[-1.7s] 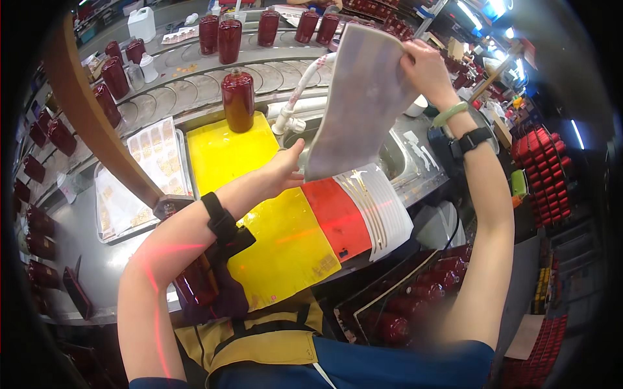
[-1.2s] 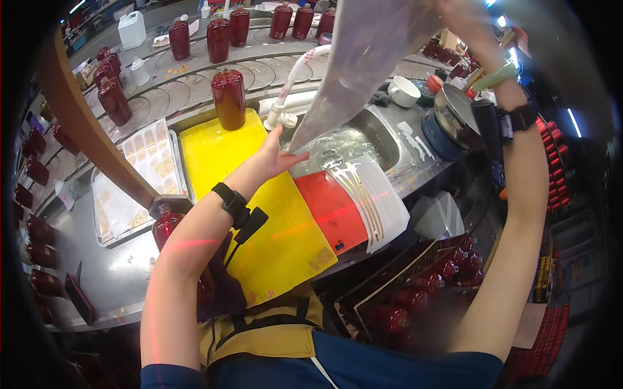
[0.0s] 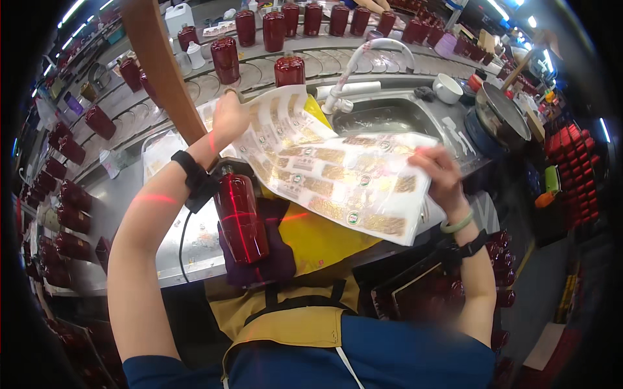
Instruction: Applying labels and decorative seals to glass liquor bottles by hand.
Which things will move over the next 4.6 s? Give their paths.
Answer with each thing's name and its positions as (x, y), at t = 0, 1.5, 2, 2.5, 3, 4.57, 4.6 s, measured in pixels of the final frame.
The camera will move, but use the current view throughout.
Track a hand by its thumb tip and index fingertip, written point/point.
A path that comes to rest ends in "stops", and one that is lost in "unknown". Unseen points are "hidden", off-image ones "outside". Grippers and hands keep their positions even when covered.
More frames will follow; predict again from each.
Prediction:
large white sheet of gold decals: (331, 175) (323, 179) (318, 183) (322, 187) (320, 180) (301, 159) (301, 159)
plain red glass bottle: (289, 73) (289, 73) (289, 73) (284, 76) (350, 24) (134, 240) (134, 240)
left hand: (248, 110)/(238, 101) (248, 103)/(249, 98) (252, 109)/(250, 107) (255, 110)/(255, 108) (262, 93)/(262, 88) (155, 240)/(134, 238) (156, 242)/(135, 239)
right hand: (416, 172)/(412, 161) (403, 212)/(404, 205) (329, 96)/(331, 77) (278, 59)/(290, 57) outside (341, 159)/(342, 157) (349, 152)/(349, 150)

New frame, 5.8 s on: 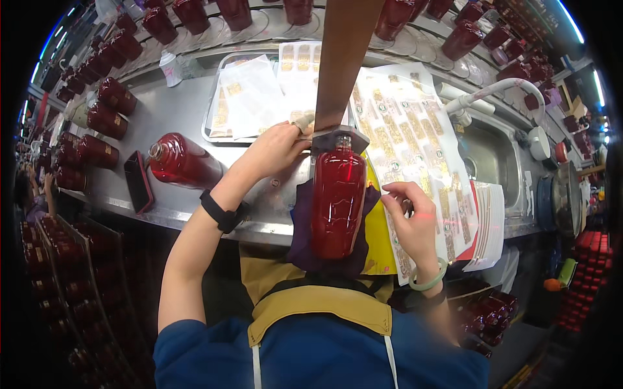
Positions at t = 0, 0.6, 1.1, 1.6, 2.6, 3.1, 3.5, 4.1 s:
gold Chinese character decal: hidden hidden (346, 202) (373, 193) (343, 187) stops
dark green squeegee card: hidden hidden (374, 192) (409, 198) (388, 171) (381, 173) stops
left hand: (302, 146)/(301, 139) (280, 131)/(278, 104) (327, 211)/(337, 198) (272, 159)/(256, 128) (344, 207)/(324, 160) (346, 209)/(327, 170) stops
right hand: (386, 200)/(387, 190) (362, 212)/(365, 196) (350, 186)/(357, 164) (382, 190)/(384, 166) (358, 164)/(361, 148) (346, 167)/(352, 155) stops

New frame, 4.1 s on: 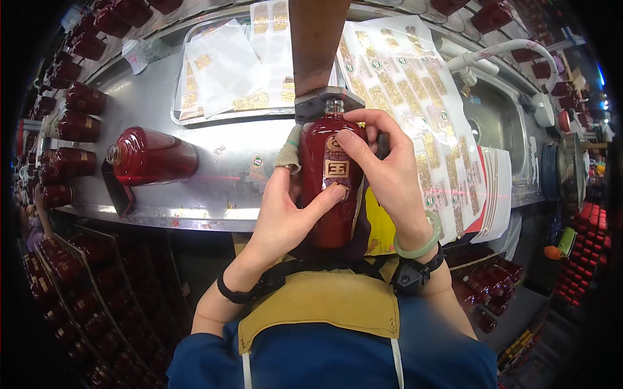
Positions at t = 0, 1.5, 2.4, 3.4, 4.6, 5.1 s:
dark green squeegee card: (383, 144) (384, 154) (332, 142) hidden hidden (380, 150)
right hand: (338, 141)/(346, 123) (342, 142)/(352, 124) (363, 137)/(343, 114) (371, 131)/(367, 125) (355, 132)/(351, 120) (345, 144)/(352, 127)

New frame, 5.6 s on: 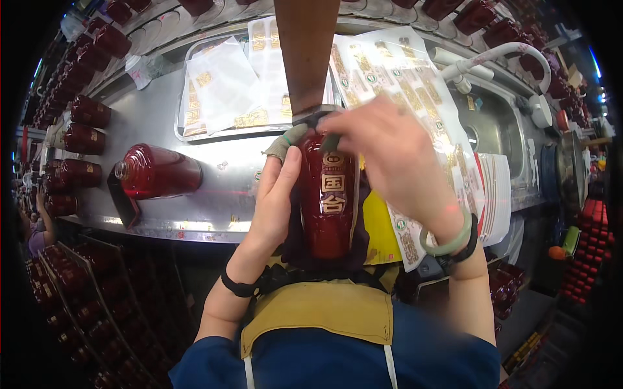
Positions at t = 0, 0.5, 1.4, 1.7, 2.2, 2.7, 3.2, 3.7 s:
dark green squeegee card: (331, 142) (378, 191) (335, 187) (332, 115) (397, 119) hidden hidden hidden
right hand: (356, 141)/(337, 126) (340, 198)/(361, 149) (346, 218)/(330, 215) (352, 128)/(343, 112) (408, 123)/(421, 102) (455, 127)/(467, 136) (433, 97)/(444, 103) (487, 102)/(484, 95)

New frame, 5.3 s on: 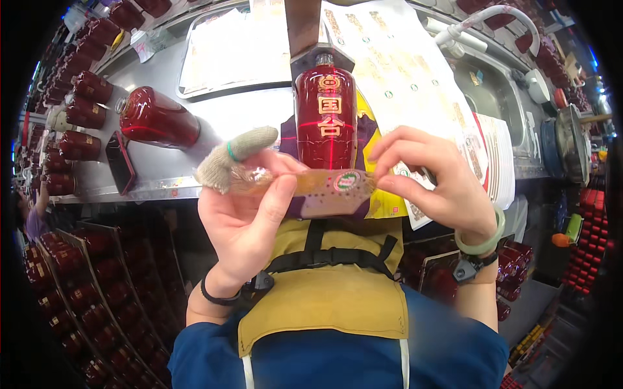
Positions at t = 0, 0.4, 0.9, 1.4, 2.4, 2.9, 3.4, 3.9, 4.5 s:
gold band decal with green emblem: (316, 185) (324, 156) (328, 156) (329, 156) stops
dark green squeegee card: hidden (395, 155) (391, 156) (389, 155) (389, 155) (389, 156) (386, 154) (387, 154) (374, 162)
left hand: (283, 177)/(269, 125) (286, 150)/(284, 126) (291, 152)/(290, 130) (297, 152)/(292, 131) stops
right hand: (383, 182)/(385, 175) (365, 152)/(375, 153) (359, 154)/(367, 154) (359, 153)/(366, 154) (359, 153)/(365, 154) (359, 154)/(367, 154) (357, 155)/(366, 155) (358, 153)/(365, 152) (386, 145)/(381, 129)

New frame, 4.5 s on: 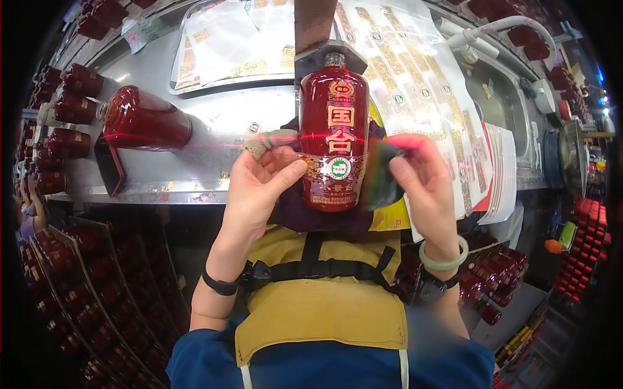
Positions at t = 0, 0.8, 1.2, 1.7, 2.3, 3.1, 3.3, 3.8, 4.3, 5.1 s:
red glass bottle with gold lettering: (334, 135) (340, 138) (346, 133) (343, 137) (355, 137) (327, 141) (339, 130) (333, 137) stops
gold Chinese character decal: (341, 116) (346, 118) (362, 98) (335, 115) hidden hidden hidden hidden hidden hidden
gold band decal with green emblem: (337, 169) (345, 169) (364, 153) (342, 164) (360, 163) (324, 175) (334, 168) (324, 170) (327, 170) (321, 165)
dark green squeegee card: (382, 175) hidden hidden (400, 161) (409, 162) (398, 165) (394, 166) (386, 168) (379, 167) (505, 111)
left hand: (301, 164)/(289, 137) (342, 223)/(308, 149) (355, 230)/(336, 161) (358, 194)/(325, 129) (360, 198)/(329, 123) (337, 203)/(295, 133) (348, 208)/(300, 129) (341, 208)/(300, 134) (340, 202)/(312, 151) (331, 198)/(347, 160)
right hand: (396, 158)/(392, 138) (332, 200)/(378, 131) (339, 216)/(387, 131) (370, 161)/(384, 122) (377, 161)/(379, 129) (399, 128)/(386, 123) (419, 136)/(399, 127) (341, 172)/(369, 125) (335, 173)/(367, 125) (519, 111)/(524, 93)

